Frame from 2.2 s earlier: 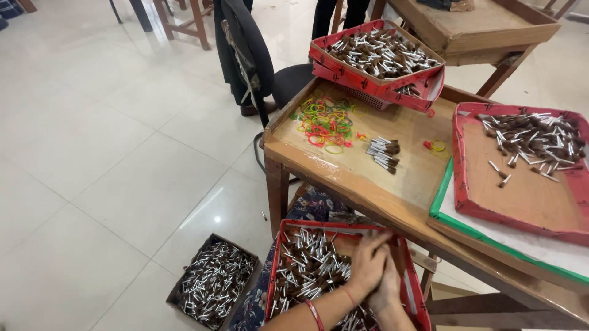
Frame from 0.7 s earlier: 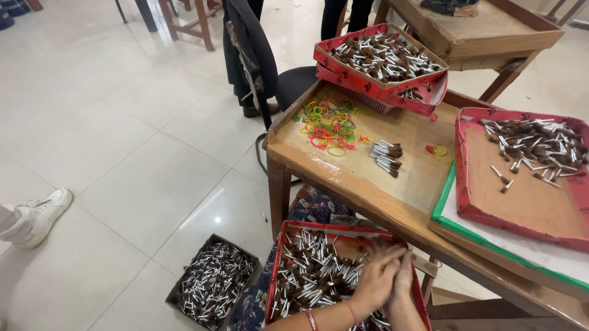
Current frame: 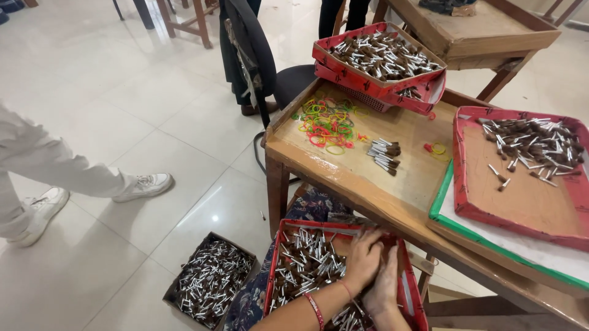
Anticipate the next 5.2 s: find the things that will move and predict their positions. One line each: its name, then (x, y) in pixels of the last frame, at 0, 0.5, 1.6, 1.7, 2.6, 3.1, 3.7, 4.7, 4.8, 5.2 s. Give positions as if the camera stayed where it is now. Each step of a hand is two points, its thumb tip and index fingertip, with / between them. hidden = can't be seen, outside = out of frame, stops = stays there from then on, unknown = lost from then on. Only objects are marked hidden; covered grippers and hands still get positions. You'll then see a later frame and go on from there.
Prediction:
left hand: (387, 251)/(393, 238) (395, 257)/(400, 247) (387, 251)/(392, 241) (384, 251)/(390, 240) (381, 256)/(388, 246) (379, 257)/(387, 247) (375, 253)/(379, 246) (381, 257)/(387, 246) (380, 251)/(387, 241) (379, 260)/(387, 246)
right hand: (401, 249)/(377, 238) (401, 247)/(378, 237) (397, 249)/(372, 238) (394, 249)/(371, 237) (395, 255)/(367, 242) (390, 253)/(377, 244) (388, 248)/(367, 241) (393, 254)/(375, 241) (391, 253)/(371, 242) (397, 251)/(373, 243)

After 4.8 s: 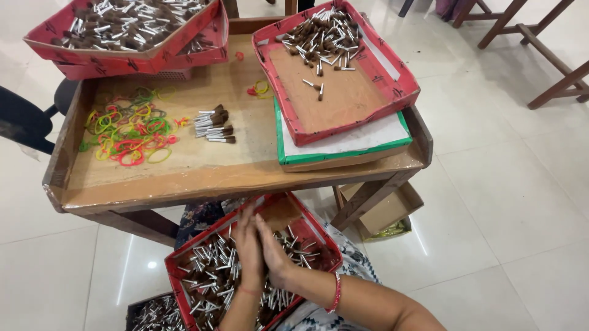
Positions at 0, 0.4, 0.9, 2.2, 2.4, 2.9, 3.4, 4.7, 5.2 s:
left hand: (258, 223)/(261, 208) (262, 231)/(264, 211) (256, 227)/(258, 210) (246, 226)/(248, 208) (248, 224)/(251, 209) (242, 228)/(246, 213) (249, 227)/(251, 211) (250, 230)/(252, 213) (252, 227)/(256, 210)
right hand: (269, 215)/(254, 214) (272, 210)/(257, 213) (268, 208)/(255, 211) (261, 212)/(249, 218) (259, 215)/(250, 216) (255, 218)/(244, 220) (257, 212)/(247, 222) (260, 214)/(251, 220) (256, 216)/(246, 225)

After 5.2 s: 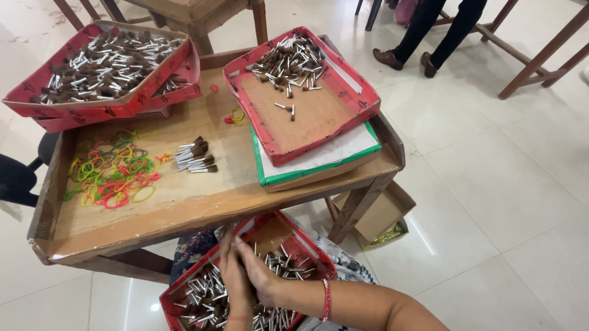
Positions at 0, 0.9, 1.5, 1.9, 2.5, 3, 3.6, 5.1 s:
bunch of small brushes with silver ferrules: (195, 156) (195, 156) (195, 156) (195, 156) (195, 156) (187, 165) (183, 170) (206, 168)
left hand: (241, 247)/(244, 230) (237, 250)/(242, 233) (234, 251)/(234, 232) (231, 253)/(230, 234) (166, 268)/(177, 253) (174, 249)/(187, 238) (158, 160)/(155, 152) (172, 143)/(177, 136)
right hand: (244, 235)/(237, 246) (239, 238)/(233, 245) (239, 243)/(234, 241) (235, 245)/(227, 252) (223, 229)/(214, 213) (198, 186)/(178, 142) (175, 165)/(179, 151) (205, 149)/(203, 137)

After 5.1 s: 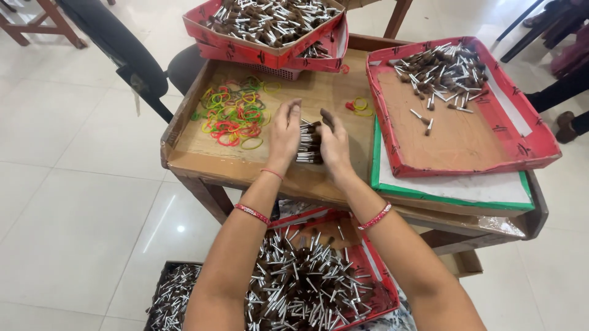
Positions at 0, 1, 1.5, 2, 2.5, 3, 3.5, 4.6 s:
bunch of small brushes with silver ferrules: (310, 143) (295, 138) (286, 136) (301, 129) (331, 131) (330, 135) (349, 131) (331, 164)
left hand: (294, 108)/(298, 101) (277, 136)/(286, 130) (280, 153)/(283, 127) (292, 150)/(300, 111) (274, 140)/(286, 125) (312, 141)/(320, 123) (308, 161)/(318, 144) (335, 188)/(352, 145)
right hand: (320, 125)/(319, 112) (299, 148)/(301, 131) (293, 131)/(294, 125) (289, 138)/(298, 131) (320, 132)/(320, 129) (321, 138)/(320, 133) (340, 130)/(341, 128) (321, 161)/(315, 158)

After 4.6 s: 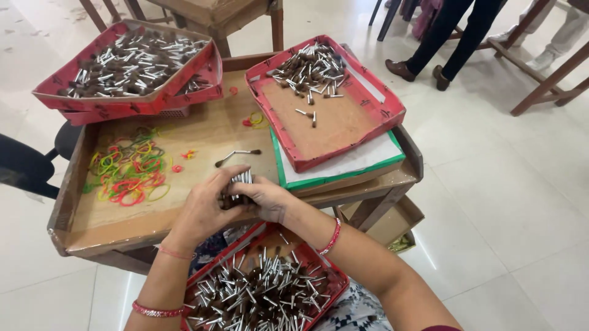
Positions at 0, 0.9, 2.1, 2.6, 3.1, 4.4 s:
bunch of small brushes with silver ferrules: (238, 187) (273, 199) (279, 223) (281, 230) (266, 257) (244, 269)
left hand: (246, 208)/(245, 164) (222, 167)/(220, 158) (241, 202)/(248, 187) (251, 243)/(259, 225) (255, 264)/(254, 233) (210, 267)/(220, 250)
right hand: (231, 186)/(225, 186) (261, 189)/(261, 195) (270, 210)/(266, 218) (272, 224)/(263, 226) (259, 257)/(251, 255) (254, 243)/(235, 255)

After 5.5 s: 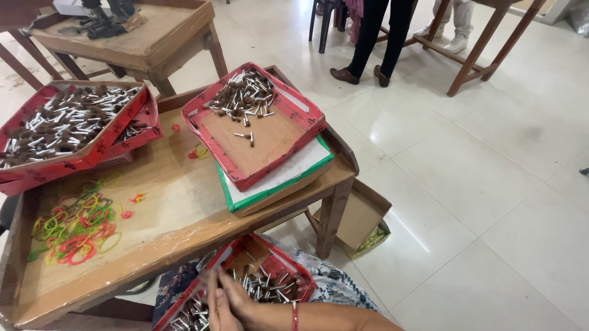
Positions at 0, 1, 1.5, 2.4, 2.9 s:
left hand: (212, 290)/(205, 274) (204, 282)/(202, 267) (209, 282)/(209, 264) (213, 280)/(208, 266) (217, 277)/(210, 263)
right hand: (215, 277)/(201, 282) (213, 276)/(199, 281) (216, 273)/(205, 280) (227, 275)/(214, 283) (228, 270)/(218, 276)

